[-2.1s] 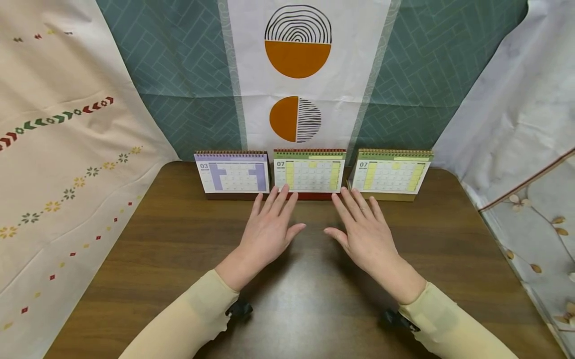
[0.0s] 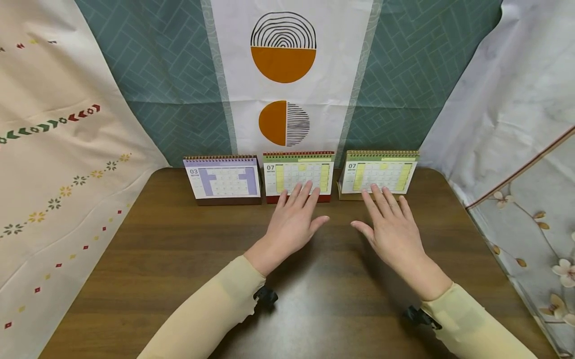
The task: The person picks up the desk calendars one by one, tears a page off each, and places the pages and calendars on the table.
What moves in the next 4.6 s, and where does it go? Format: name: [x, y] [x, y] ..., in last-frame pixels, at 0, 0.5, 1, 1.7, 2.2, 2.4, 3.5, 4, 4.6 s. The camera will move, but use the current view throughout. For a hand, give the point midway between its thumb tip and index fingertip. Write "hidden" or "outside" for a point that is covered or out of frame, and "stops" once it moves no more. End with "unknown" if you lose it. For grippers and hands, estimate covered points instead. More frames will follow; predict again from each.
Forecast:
right hand: [356, 209] [367, 206] [380, 202] [394, 197] [400, 192] [402, 190] [404, 183] stops

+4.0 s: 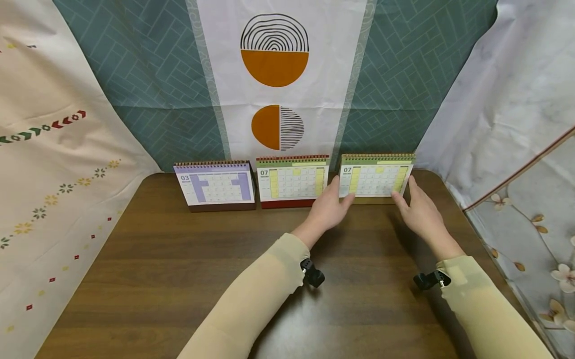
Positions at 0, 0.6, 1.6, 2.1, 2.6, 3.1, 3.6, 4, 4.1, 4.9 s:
green desk calendar with tan base: [376, 178] [376, 180] [381, 193] [381, 202] [369, 203] [352, 202] [332, 200] [320, 198] [318, 197] [310, 193]
left hand: [343, 184] [342, 187] [342, 203] [342, 212] [331, 214] [312, 212] [292, 210] [281, 209] [279, 209] [276, 216]
right hand: [402, 183] [400, 182] [404, 201] [408, 210] [400, 210] [381, 210] [364, 206] [352, 205] [350, 204] [341, 194]

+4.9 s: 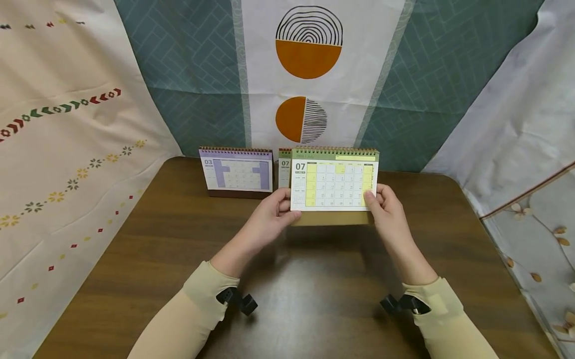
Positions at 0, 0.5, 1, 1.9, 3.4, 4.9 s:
green desk calendar with tan base: [333, 186] [325, 181] stops
left hand: [298, 206] [290, 199] stops
right hand: [363, 190] [355, 189] [354, 189] [352, 190] [352, 192] [349, 194]

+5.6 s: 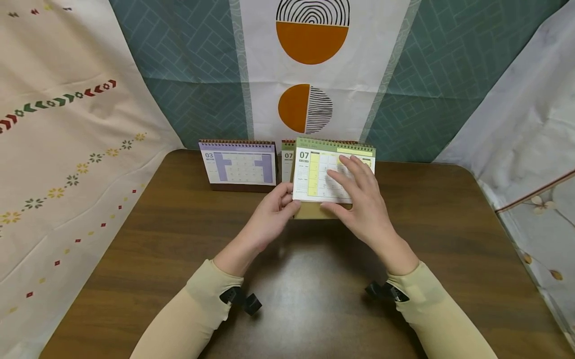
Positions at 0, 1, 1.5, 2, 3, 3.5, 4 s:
right hand: [324, 191] [363, 171] [355, 175] [350, 180] [318, 193] [315, 196] [313, 197]

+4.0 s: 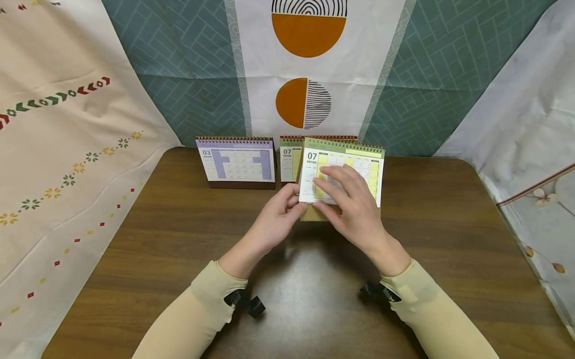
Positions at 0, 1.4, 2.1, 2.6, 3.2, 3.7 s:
green desk calendar with tan base: [341, 179] [341, 185] [340, 191] [334, 194] [327, 193] [329, 196]
green and yellow July calendar page: hidden [347, 176] [347, 171] [344, 171] [344, 164] [348, 156]
right hand: [312, 194] [337, 181] [346, 174] [344, 173] [348, 167] [362, 164]

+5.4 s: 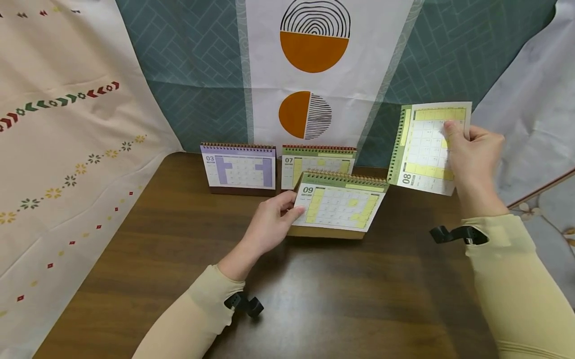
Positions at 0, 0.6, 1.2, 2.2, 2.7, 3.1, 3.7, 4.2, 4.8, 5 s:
green desk calendar with tan base: [338, 204] [317, 201] [322, 202] [323, 204] [323, 204] [324, 205] [325, 206] [332, 206] [339, 208] [344, 208]
green and yellow July calendar page: [431, 148] [466, 162] [452, 182] [438, 211] [444, 215] [447, 223] [456, 230] stops
left hand: [303, 206] [286, 202] [287, 203] [289, 204] [289, 203] [290, 204] [290, 205] [296, 206] [298, 208] [302, 207]
right hand: [439, 127] [480, 152] [460, 178] [439, 216] [434, 228] [430, 236] [402, 221] [369, 216] [372, 215] [377, 215]

